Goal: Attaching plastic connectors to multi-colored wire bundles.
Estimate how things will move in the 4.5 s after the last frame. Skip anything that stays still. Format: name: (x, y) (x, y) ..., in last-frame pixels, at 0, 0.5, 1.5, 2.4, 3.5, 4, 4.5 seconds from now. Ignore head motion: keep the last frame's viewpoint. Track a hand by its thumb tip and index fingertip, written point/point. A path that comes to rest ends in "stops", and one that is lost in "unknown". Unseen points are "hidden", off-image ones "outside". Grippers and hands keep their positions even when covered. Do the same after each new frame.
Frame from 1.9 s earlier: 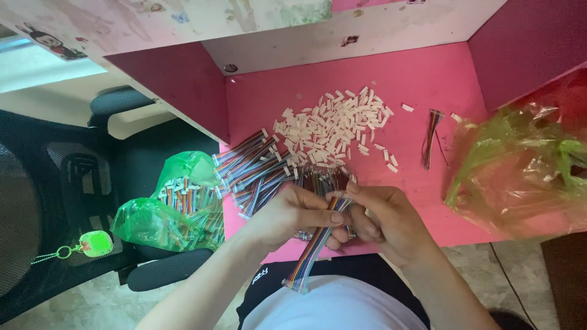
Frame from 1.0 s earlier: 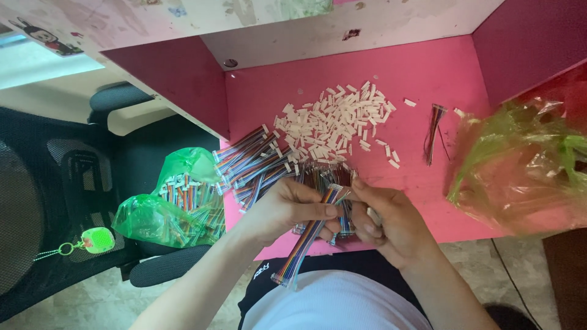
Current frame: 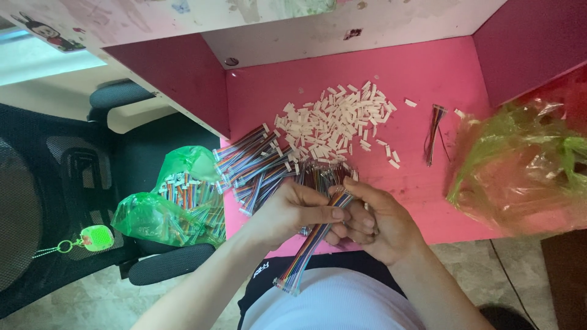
multi-colored wire bundle: (312, 241) (305, 238) (307, 240) (289, 234) (287, 231) (288, 228) (288, 222)
left hand: (338, 214)/(342, 218) (338, 200)/(344, 209) (339, 221)/(349, 223) (334, 223)/(330, 232) (332, 220)/(329, 227) (329, 219)/(324, 230) (332, 214)/(325, 226)
right hand: (354, 180)/(335, 194) (354, 183)/(336, 191) (353, 219)/(337, 211) (357, 215)/(341, 209) (344, 214)/(339, 208) (344, 220)/(339, 213) (344, 211)/(339, 207)

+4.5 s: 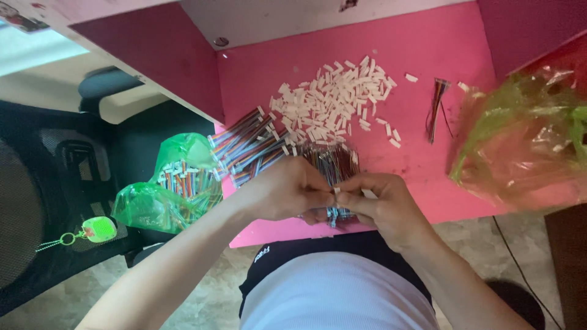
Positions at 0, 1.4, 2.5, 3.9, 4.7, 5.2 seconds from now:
multi-colored wire bundle: hidden hidden hidden (313, 184) (314, 222) (311, 218)
left hand: (330, 200)/(323, 212) (330, 200)/(324, 204) (322, 216)/(316, 208) (317, 171)/(328, 175) (346, 186)/(347, 191) (342, 183)/(347, 186)
right hand: (343, 197)/(339, 193) (347, 193)/(341, 190) (358, 192)/(350, 200) (333, 222)/(343, 231) (358, 165)/(351, 180) (364, 155)/(364, 190)

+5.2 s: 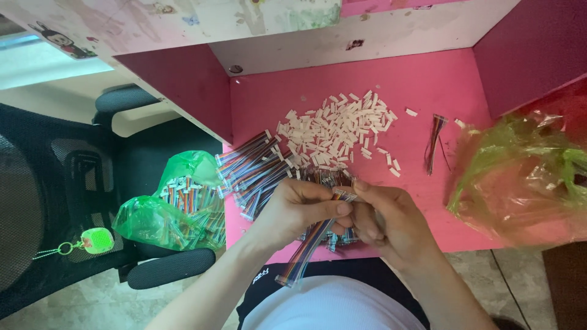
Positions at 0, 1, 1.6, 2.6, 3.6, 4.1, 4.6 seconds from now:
multi-colored wire bundle: (313, 239) (307, 232) (301, 242) (289, 234) stops
white plastic connector: hidden (338, 196) (343, 215) (346, 219) (340, 215) (341, 211) (338, 218)
left hand: (343, 206)/(348, 210) (332, 204)/(343, 209) (334, 223)/(343, 230) (332, 225)/(333, 233) (330, 224)/(329, 233) (333, 223)/(330, 231) (327, 226)/(323, 238)
right hand: (365, 181)/(364, 214) (353, 199)/(336, 184) (351, 214)/(337, 221) (359, 219)/(337, 213) (348, 219)/(338, 208) (343, 218)/(336, 211) (344, 222)/(337, 217)

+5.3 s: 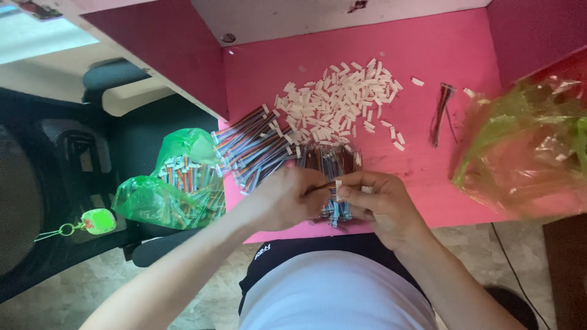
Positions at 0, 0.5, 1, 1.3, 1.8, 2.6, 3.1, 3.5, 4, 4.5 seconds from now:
multi-colored wire bundle: (295, 198) (245, 134) hidden hidden hidden hidden hidden hidden hidden hidden
multi-colored wire bundle: hidden hidden hidden (318, 178) (304, 180) (308, 226) (307, 220) (294, 226) (291, 228) (284, 222)
white plastic connector: (338, 189) (272, 111) hidden hidden hidden hidden hidden hidden hidden hidden
white plastic connector: hidden hidden hidden hidden hidden hidden hidden (347, 189) (339, 203) (340, 200)
left hand: (329, 198)/(319, 205) (278, 143)/(277, 133) (294, 197)/(295, 203) (318, 211)/(324, 205) (286, 138)/(301, 137) (335, 194)/(340, 200) (332, 185)/(339, 190) (324, 196)/(332, 199) (328, 214)/(330, 222) (326, 210)/(326, 219)
right hand: (341, 192)/(337, 187) (370, 162)/(363, 161) (346, 188)/(336, 185) (330, 212)/(334, 224) (326, 225)/(329, 238) (339, 175)/(330, 180) (347, 169)/(334, 177) (355, 184)/(340, 164) (352, 201)/(338, 200) (352, 198)/(340, 195)

